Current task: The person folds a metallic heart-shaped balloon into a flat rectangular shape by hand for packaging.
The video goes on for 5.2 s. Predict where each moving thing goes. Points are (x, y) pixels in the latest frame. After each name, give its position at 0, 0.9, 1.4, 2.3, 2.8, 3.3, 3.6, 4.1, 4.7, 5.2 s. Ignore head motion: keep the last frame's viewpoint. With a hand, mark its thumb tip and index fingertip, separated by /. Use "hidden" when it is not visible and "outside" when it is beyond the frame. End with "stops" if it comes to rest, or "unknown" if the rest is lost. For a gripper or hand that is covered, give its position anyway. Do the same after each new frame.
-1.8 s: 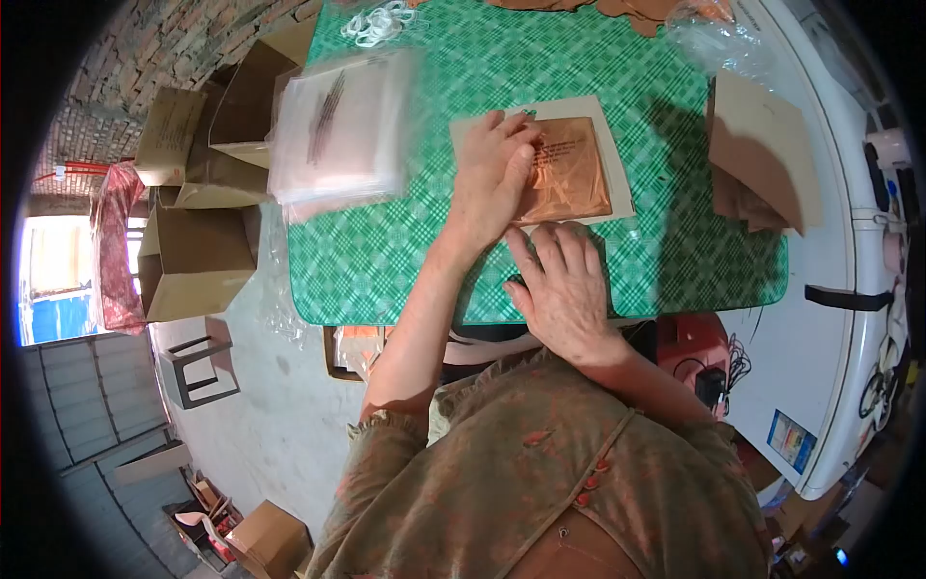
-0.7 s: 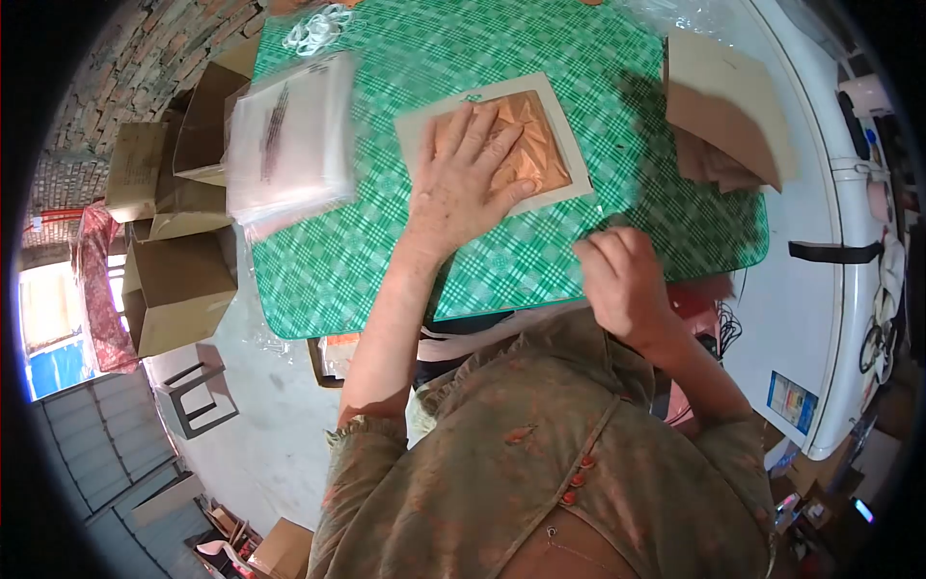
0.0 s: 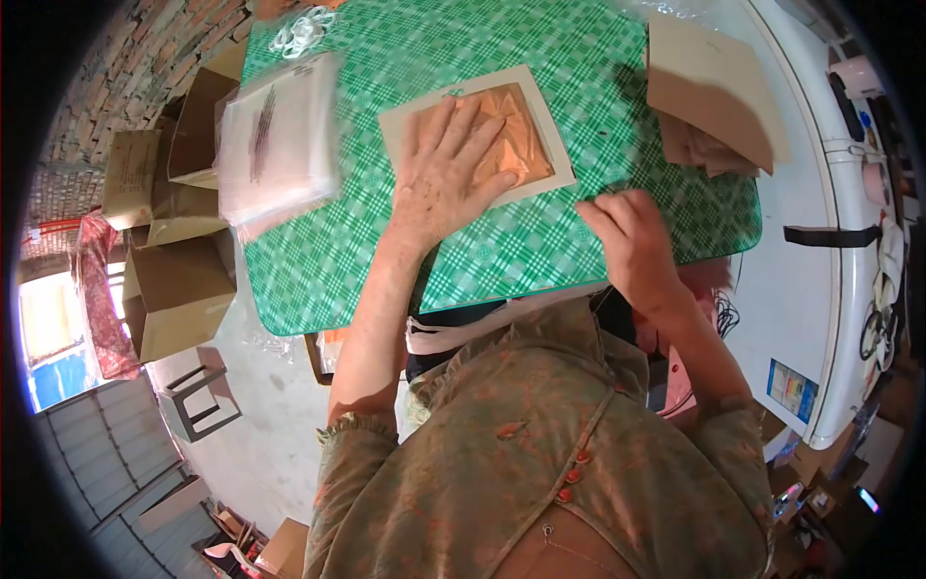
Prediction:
packaged copper balloon with backing card: (501, 145) (512, 141) (498, 151) (483, 218) (482, 214) (477, 198) (474, 192) (444, 213) (293, 309) (313, 356)
left hand: (511, 179)/(497, 120) (518, 184)/(508, 123) (516, 185)/(505, 122) (460, 316)/(454, 272) (447, 285)/(445, 279) (445, 281)/(438, 282) (444, 278)/(441, 271) (423, 306)/(416, 274) (355, 343)/(371, 341) (339, 369)/(350, 370)
right hand: (604, 231)/(589, 210) (586, 261)/(585, 250) (585, 367)/(579, 344) (596, 284)/(582, 266) (596, 256)/(594, 251) (587, 241)/(593, 240) (587, 237)/(592, 234) (581, 224)/(574, 208) (432, 376)/(377, 351) outside

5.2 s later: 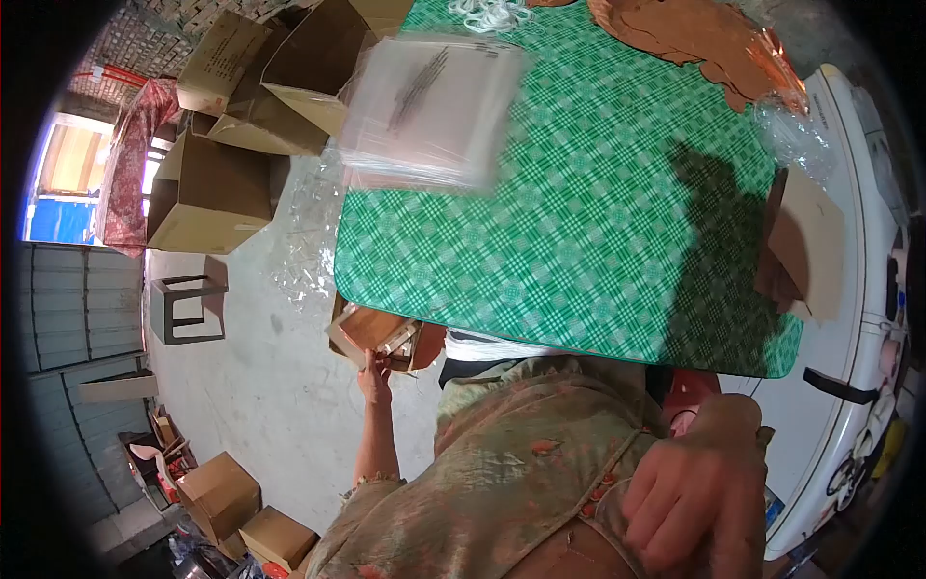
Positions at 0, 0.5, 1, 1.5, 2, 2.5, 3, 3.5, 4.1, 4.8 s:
packaged copper balloon with backing card: (368, 331) (386, 333) stops
copper foil letter A balloon: hidden (655, 3) (655, 3) (655, 3) (653, 11) (654, 1) outside outside outside outside
left hand: (367, 347)/(375, 351) (354, 321)/(348, 326) (283, 209)/(283, 202) (442, 48)/(451, 31) (636, 57)/(640, 37) outside outside outside outside outside
right hand: outside (695, 95)/(689, 87) (663, 35)/(658, 34) (704, 74)/(704, 76) (696, 77)/(699, 77) (691, 78)/(694, 81) (670, 17)/(685, 7) (648, 13)/(657, 3) outside (631, 26)/(634, 10)

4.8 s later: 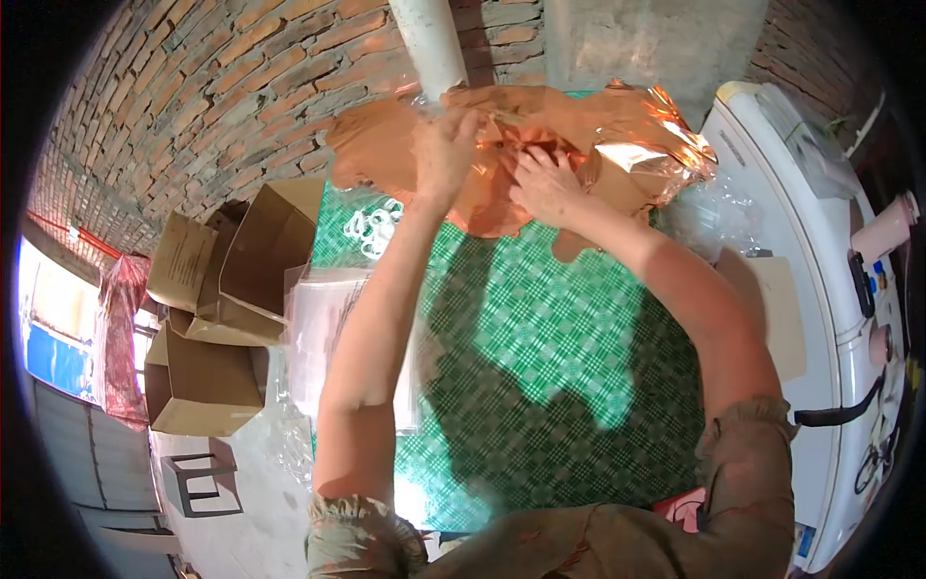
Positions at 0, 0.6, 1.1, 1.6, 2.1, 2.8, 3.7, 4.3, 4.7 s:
copper foil letter A balloon: (489, 130) (333, 92) (360, 260) (458, 316) (442, 324) (477, 379) (505, 391) stops
left hand: (475, 112)/(475, 114) (107, 169)/(130, 118) (108, 232)/(129, 207) (326, 207)/(307, 204) (268, 251)/(284, 224) (479, 530)/(494, 510) (428, 382)/(426, 352) (409, 201)/(406, 178) (410, 184)/(406, 181)
right hand: (510, 191)/(511, 165) (530, 171)/(527, 145) (520, 158)/(523, 126) (497, 334)/(499, 304) (584, 295)/(592, 284) (620, 343)/(618, 339) (437, 211)/(431, 205) (435, 183)/(428, 179) (425, 176)/(431, 175)

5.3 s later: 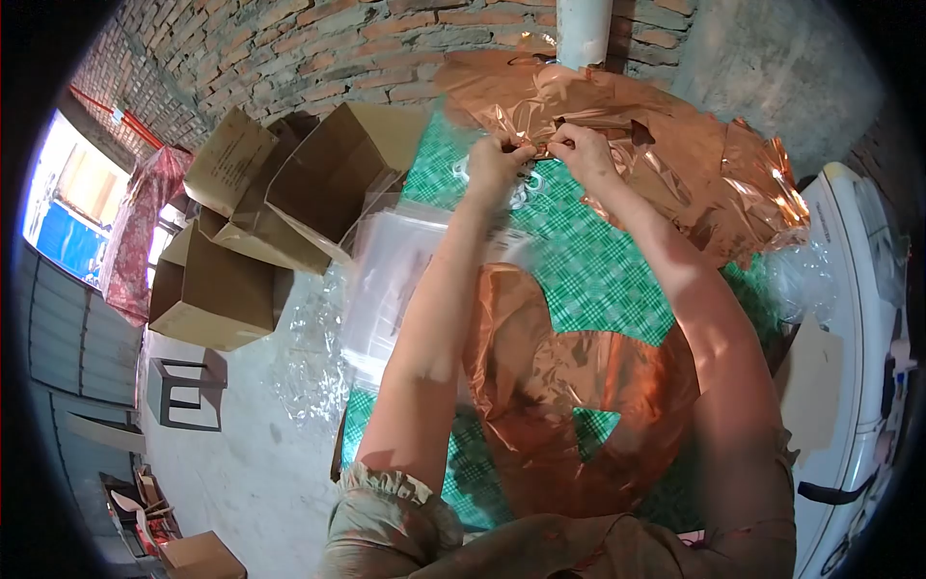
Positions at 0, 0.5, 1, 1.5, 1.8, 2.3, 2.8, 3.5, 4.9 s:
copper foil heart-like balloon: (514, 101) (512, 100) (516, 99) (515, 98) (514, 98) (514, 98) (518, 94) (421, 23) (602, 459)
left hand: (532, 150)/(527, 149) (531, 148)/(525, 146) (521, 133)/(519, 146) (531, 140)/(524, 147) (535, 145)/(527, 145) (527, 144)/(525, 148) (521, 125)/(520, 125) outside (530, 551)/(544, 539)
right hand: (546, 147)/(553, 143) (548, 150)/(553, 141) (551, 150)/(552, 148) (554, 147)/(550, 141) (548, 139)/(552, 135) (549, 130)/(556, 127) (593, 155)/(597, 143) (590, 152)/(594, 140) (704, 330)/(692, 312)

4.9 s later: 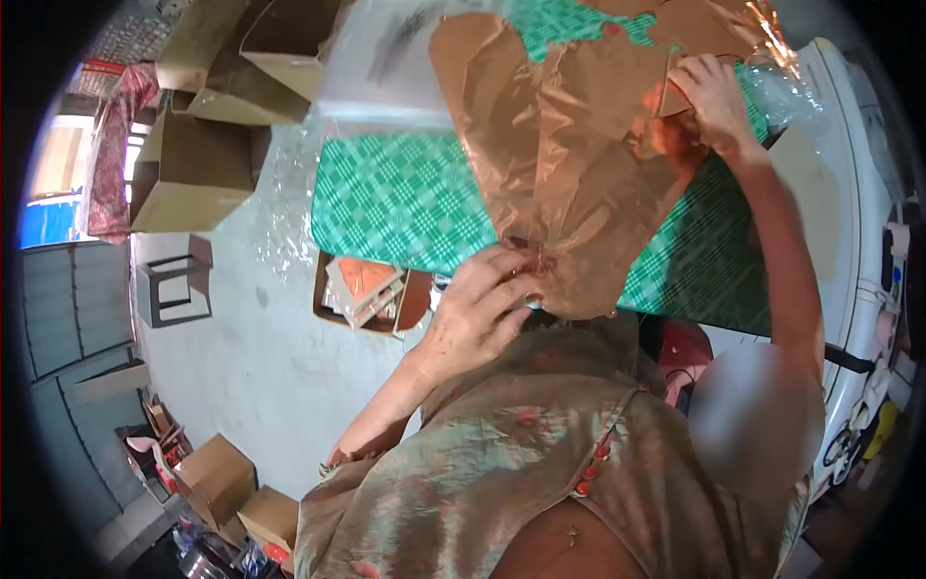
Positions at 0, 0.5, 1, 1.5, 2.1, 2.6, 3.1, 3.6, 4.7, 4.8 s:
copper foil heart-like balloon: (593, 159) (582, 165) (578, 160) (590, 157) (602, 139) (594, 142) (605, 138) (638, 125) (525, 155) (525, 155)
copper foil letter E balloon: (731, 26) (731, 26) (731, 26) (731, 26) (731, 26) (731, 26) (731, 26) (731, 26) (713, 13) (725, 3)
left hand: (522, 305)/(536, 277) (491, 285)/(509, 294) (490, 283)/(492, 263) (495, 276)/(498, 258) (580, 252)/(581, 184) (580, 252)/(584, 188) (580, 241)/(562, 150) (514, 132)/(521, 165) (222, 163)/(221, 172) (221, 149)/(216, 139)
right hand: (689, 93)/(674, 72) (647, 273)/(639, 240) (590, 306)/(579, 291) (592, 312)/(580, 289) (600, 294)/(601, 270) (614, 109)/(619, 64) (702, 38)/(657, 17) (571, 116)/(533, 89) outside outside

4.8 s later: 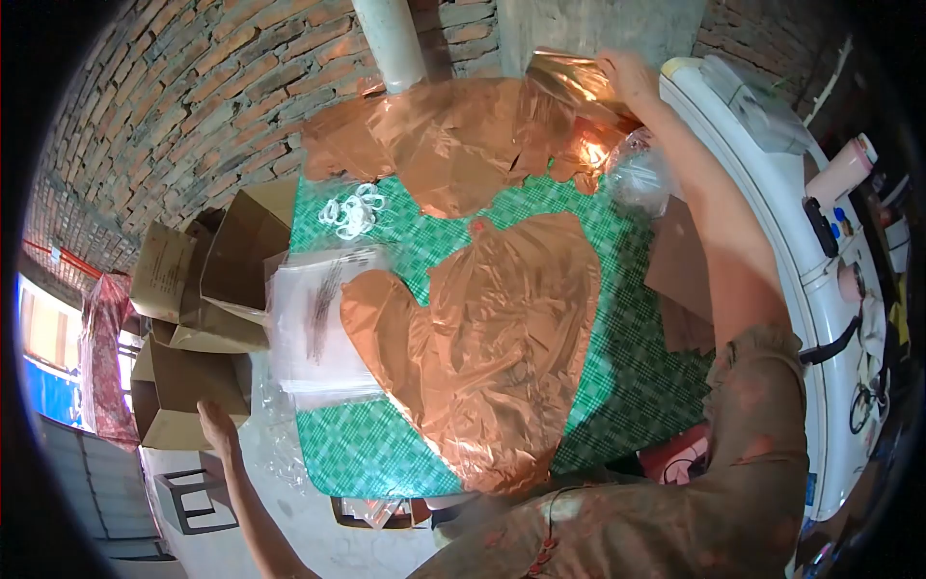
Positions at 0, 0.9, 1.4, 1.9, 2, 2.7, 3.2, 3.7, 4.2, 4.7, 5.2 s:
copper foil letter E balloon: (573, 104) (466, 357) (378, 430) (421, 388) (428, 380) (548, 388) (539, 376) (556, 363) (536, 383) stops
left hand: (215, 404)/(207, 394) (437, 372)/(427, 338) (407, 449)/(439, 399) (328, 434)/(319, 425) (326, 436)/(323, 427) (498, 502)/(508, 520) (485, 484)/(501, 509) (467, 498)/(449, 490) (474, 490)/(458, 482) stops
right hand: (598, 63)/(599, 60) (448, 442)/(385, 251) (476, 413)/(390, 290) (526, 324)/(524, 311) (539, 302)/(536, 291) (503, 246)/(512, 240) (505, 240)/(510, 235) (498, 251)/(502, 245) (494, 254)/(498, 246) (494, 255)/(496, 242) (492, 253)/(494, 239)

